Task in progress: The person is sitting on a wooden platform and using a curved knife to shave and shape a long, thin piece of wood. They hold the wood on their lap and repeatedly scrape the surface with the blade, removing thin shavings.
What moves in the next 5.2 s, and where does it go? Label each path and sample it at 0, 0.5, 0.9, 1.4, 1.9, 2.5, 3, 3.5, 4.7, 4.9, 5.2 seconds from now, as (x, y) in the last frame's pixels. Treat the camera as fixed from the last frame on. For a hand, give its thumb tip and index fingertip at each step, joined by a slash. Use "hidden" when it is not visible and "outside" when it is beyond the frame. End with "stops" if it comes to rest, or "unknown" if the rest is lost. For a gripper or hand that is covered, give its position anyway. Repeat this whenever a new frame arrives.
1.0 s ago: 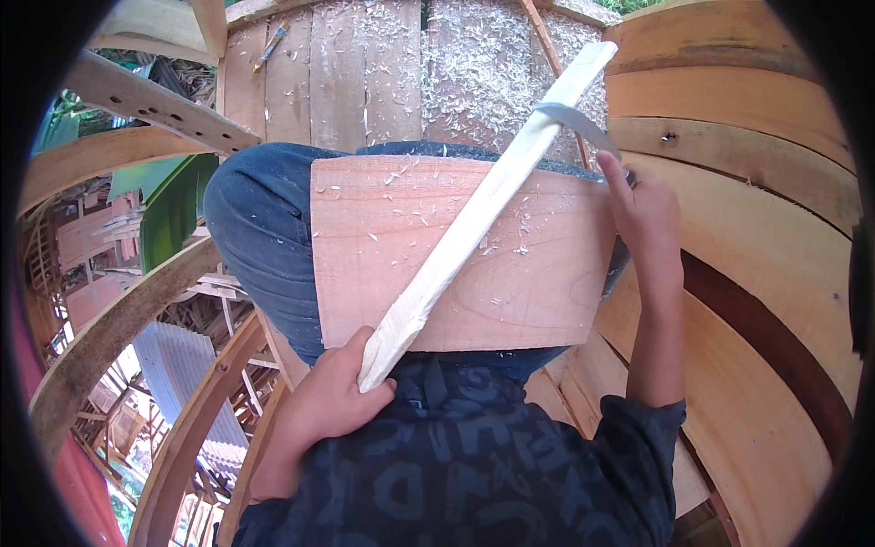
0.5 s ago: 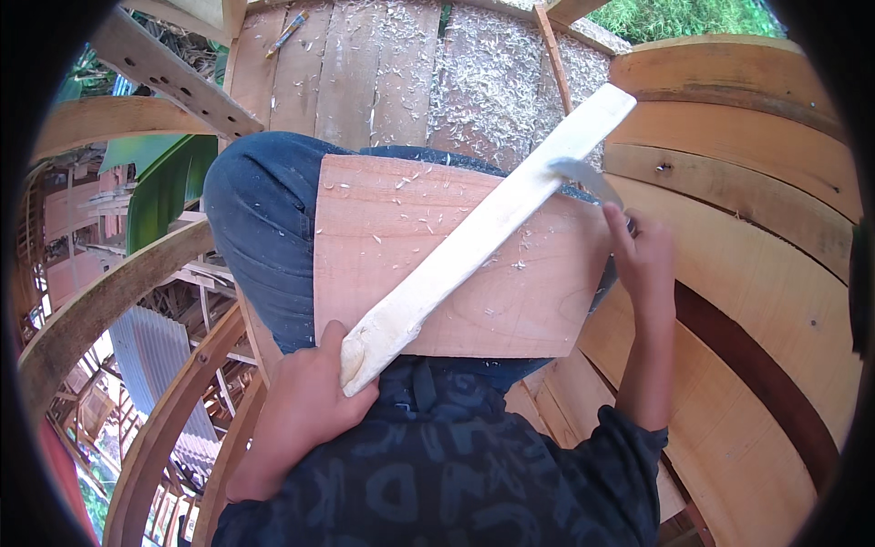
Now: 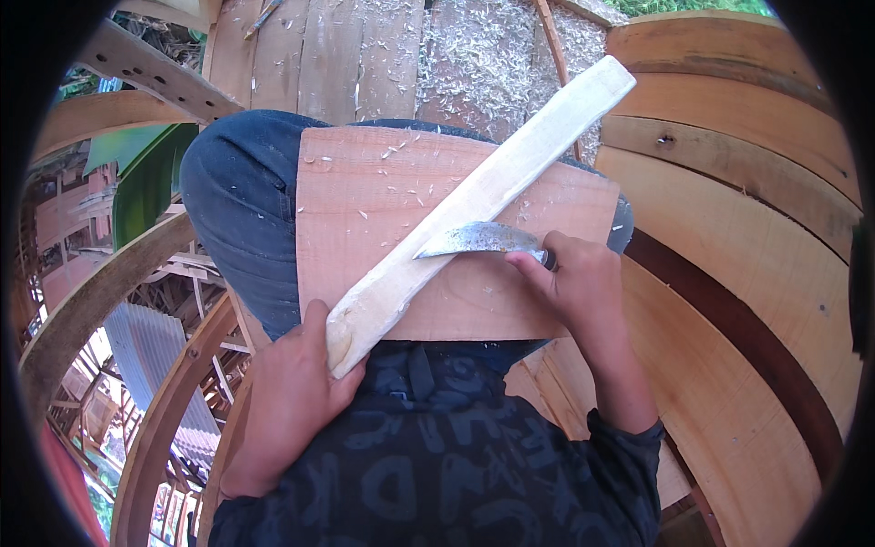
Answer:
long pale wooden stick: (479, 205) (479, 207) (478, 209) (475, 212) (479, 210) (472, 201) (458, 196) (448, 200) (445, 200) (447, 204) (451, 205)
curved knife: (489, 238) (488, 243) (581, 172) (493, 245) (552, 214) (638, 151) (528, 178) (472, 225) (508, 201) (455, 252) (469, 232)
left hand: (360, 356)/(325, 325) (369, 359)/(326, 328) (382, 367)/(328, 330) (385, 362)/(334, 333) (382, 360)/(336, 329) (368, 362)/(325, 332) (368, 363)/(326, 333) (358, 360)/(315, 333) stops
right hand: (506, 253)/(550, 257) (515, 256)/(558, 264) (578, 205)/(607, 236) (502, 265)/(555, 263) (556, 237)/(589, 260) (631, 179)/(644, 227) (530, 204)/(580, 222) (486, 244)/(543, 254) (504, 233)/(561, 249) (495, 234)/(555, 250) (509, 217)/(564, 236)

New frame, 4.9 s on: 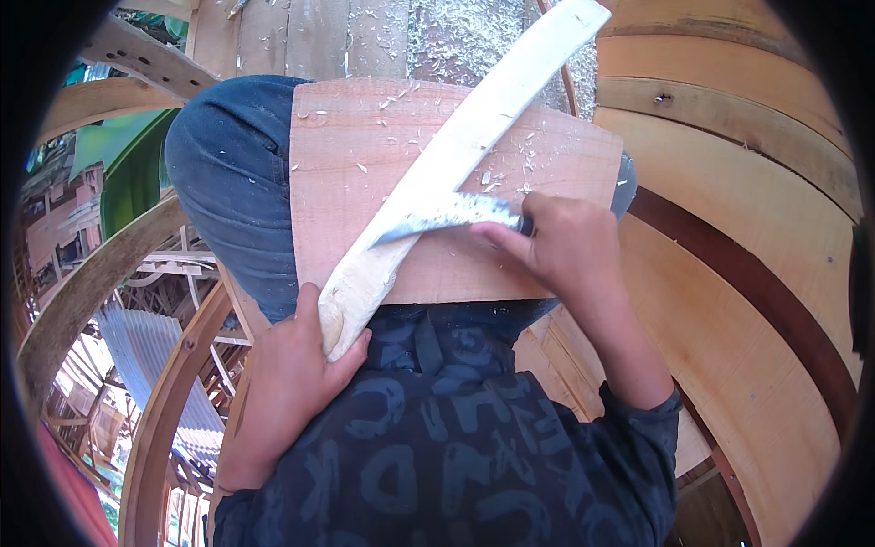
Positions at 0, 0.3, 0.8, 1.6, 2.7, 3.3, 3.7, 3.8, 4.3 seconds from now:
long pale wooden stick: (448, 161) (452, 162) (451, 159) (410, 130) (434, 152) (455, 171) stops
curved knife: (459, 211) (473, 190) (590, 64) (527, 122) (533, 135) (575, 133) (486, 197) (490, 192) (516, 182)
left hand: (364, 335)/(317, 302) (362, 333)/(322, 299) (357, 338)/(321, 302) (274, 329)/(258, 277) (282, 335)/(255, 292) (284, 343)/(263, 292) (288, 346)/(266, 297) (289, 346)/(266, 296) (303, 342)/(269, 292)
right hand: (501, 188)/(562, 206) (514, 170)/(570, 192) (590, 89)/(623, 145) (531, 163)/(555, 184) (556, 161)/(582, 188) (583, 165)/(609, 196) (507, 220)/(551, 231) (511, 214)/(556, 225) (533, 200)/(577, 220)

